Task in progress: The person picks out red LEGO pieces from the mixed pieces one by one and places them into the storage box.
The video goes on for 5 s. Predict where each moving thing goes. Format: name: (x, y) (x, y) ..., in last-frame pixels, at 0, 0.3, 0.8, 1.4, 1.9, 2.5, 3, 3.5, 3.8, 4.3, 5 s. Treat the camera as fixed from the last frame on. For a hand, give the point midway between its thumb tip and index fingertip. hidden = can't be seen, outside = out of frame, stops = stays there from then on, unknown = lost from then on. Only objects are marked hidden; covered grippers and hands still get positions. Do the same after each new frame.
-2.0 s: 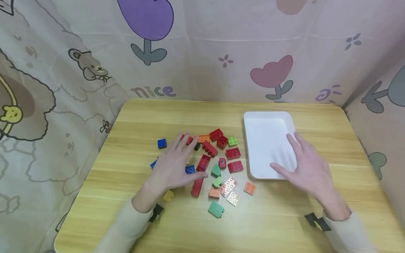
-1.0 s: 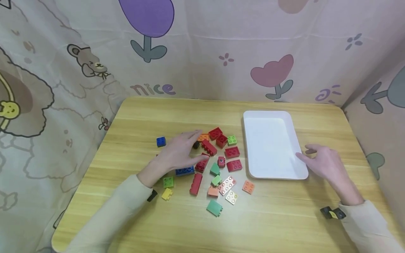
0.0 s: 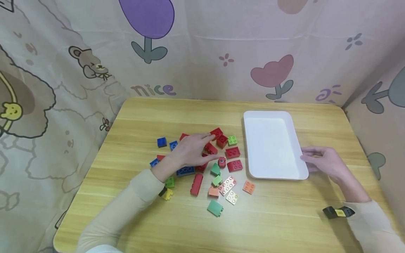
red square LEGO brick: (222, 141) (222, 141) (222, 141) (223, 140) (222, 138) (227, 136) (240, 132) (261, 129) (272, 126) (280, 125) (287, 139)
left hand: (213, 148) (216, 147) (229, 144) (224, 141) (223, 142) (226, 135) (239, 131) (261, 127) (273, 124) (282, 125) (289, 139)

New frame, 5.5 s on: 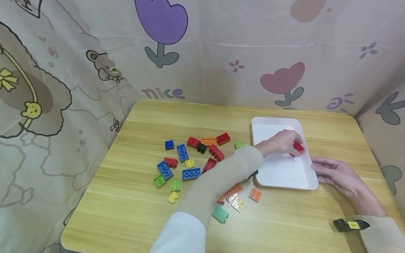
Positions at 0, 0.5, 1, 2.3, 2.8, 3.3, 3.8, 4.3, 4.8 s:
red rectangular LEGO piece: (241, 159) (241, 159) (241, 159) (241, 159) (241, 159) (242, 159) (241, 158) (244, 154) (255, 151)
left hand: (300, 151) (298, 147) (280, 135) (243, 152) (241, 157) (240, 160) (240, 160) (244, 156) (255, 154)

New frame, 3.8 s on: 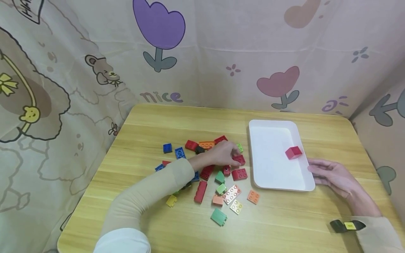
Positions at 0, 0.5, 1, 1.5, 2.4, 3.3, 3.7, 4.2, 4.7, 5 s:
red rectangular LEGO piece: (239, 160) (241, 156) (252, 153) (268, 156) (297, 158) (298, 165) stops
left hand: (238, 162) (241, 158) (252, 156) (269, 159) (298, 161) (298, 166) (298, 169) (299, 167) (295, 158) (289, 158)

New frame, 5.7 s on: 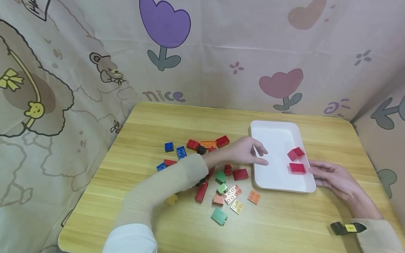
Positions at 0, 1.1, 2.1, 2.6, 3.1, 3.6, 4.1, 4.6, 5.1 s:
red rectangular LEGO piece: (240, 174) (240, 174) (242, 173) (244, 170) (251, 166) (264, 165) (282, 169) (295, 175) (302, 179)
left hand: (265, 160) (243, 174) (241, 177) (243, 174) (251, 169) (265, 168) (284, 174) (297, 180) (304, 184)

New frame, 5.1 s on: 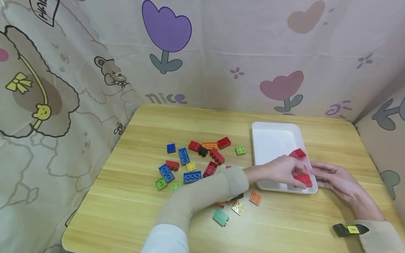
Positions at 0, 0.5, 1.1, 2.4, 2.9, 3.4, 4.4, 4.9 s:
left hand: (305, 185) (307, 186) (303, 186) (297, 164) (276, 151) (252, 142) (233, 168) (232, 174)

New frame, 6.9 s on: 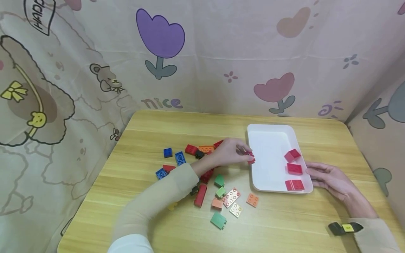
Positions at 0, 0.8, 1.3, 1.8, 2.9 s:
small red LEGO piece: (251, 157) (270, 151) (277, 149) (283, 145) (284, 147)
left hand: (250, 158) (269, 149) (277, 146) (283, 142) (284, 146)

